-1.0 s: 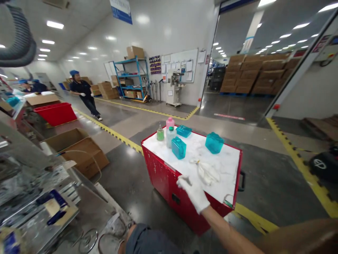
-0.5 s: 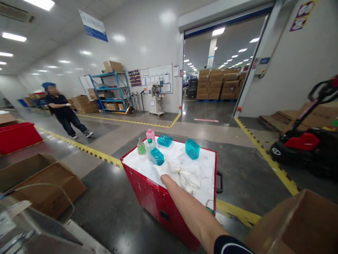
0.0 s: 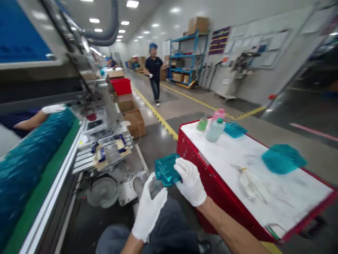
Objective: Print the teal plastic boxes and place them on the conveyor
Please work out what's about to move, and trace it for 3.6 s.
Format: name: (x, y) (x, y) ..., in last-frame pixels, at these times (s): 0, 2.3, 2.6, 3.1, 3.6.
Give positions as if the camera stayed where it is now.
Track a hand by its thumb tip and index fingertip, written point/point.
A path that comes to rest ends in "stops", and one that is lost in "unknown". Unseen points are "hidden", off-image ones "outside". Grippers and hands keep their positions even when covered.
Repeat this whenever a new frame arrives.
teal plastic box: (168, 170) outside outside outside outside
white wiping cloth: (252, 186) outside outside outside (131, 247)
left hand: (161, 189)/(151, 177) outside outside outside outside
right hand: (180, 175)/(175, 166) outside outside outside outside

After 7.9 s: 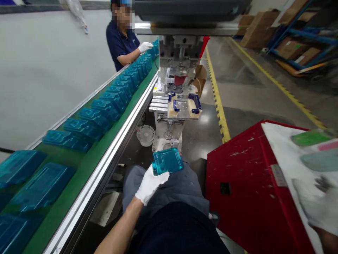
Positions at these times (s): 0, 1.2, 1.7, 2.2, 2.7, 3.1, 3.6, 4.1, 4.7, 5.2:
teal plastic box: hidden (151, 196) (143, 201) (140, 196) (142, 193) (143, 191) stops
white wiping cloth: hidden (188, 196) (146, 192) (146, 193) (148, 190) (149, 188) (149, 184) (148, 188) (149, 186) (148, 184)

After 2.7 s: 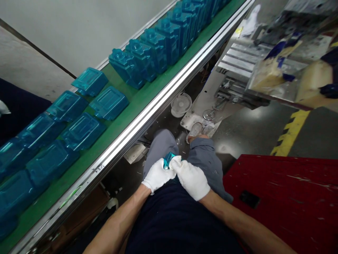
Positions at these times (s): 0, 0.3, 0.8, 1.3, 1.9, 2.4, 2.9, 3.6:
teal plastic box: (170, 162) (171, 161) (171, 161) (172, 161) (172, 160) (172, 161) (183, 167) hidden
white wiping cloth: (175, 162) (177, 161) (178, 157) (175, 160) (177, 158) (177, 157) (190, 145) (179, 161)
right hand: (179, 168)/(174, 165) (180, 167)/(175, 163) (179, 162)/(176, 160) (178, 162)/(175, 160) (179, 159)/(176, 158) (179, 158)/(176, 159) (190, 150)/(185, 147) (182, 161)/(178, 161)

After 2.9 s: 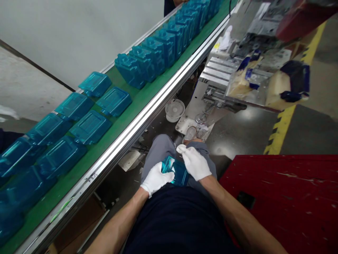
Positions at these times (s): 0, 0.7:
white wiping cloth: (181, 149) (172, 165)
right hand: (182, 154)/(178, 152) (175, 166)/(171, 165)

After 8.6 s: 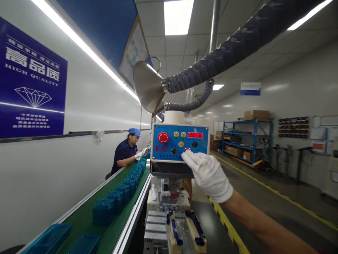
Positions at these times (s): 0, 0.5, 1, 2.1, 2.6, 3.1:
teal plastic box: (84, 245) (84, 245) (84, 245) (84, 245) (88, 229) (91, 215)
right hand: (194, 163)/(184, 155) (193, 161)/(193, 147) (202, 174)/(205, 149) unknown

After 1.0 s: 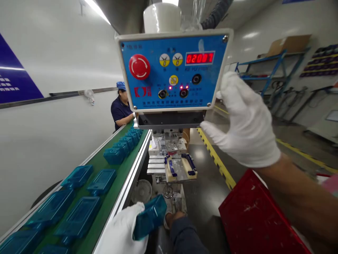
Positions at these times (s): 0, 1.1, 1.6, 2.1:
teal plastic box: (102, 181) (102, 181) (101, 172) (99, 163)

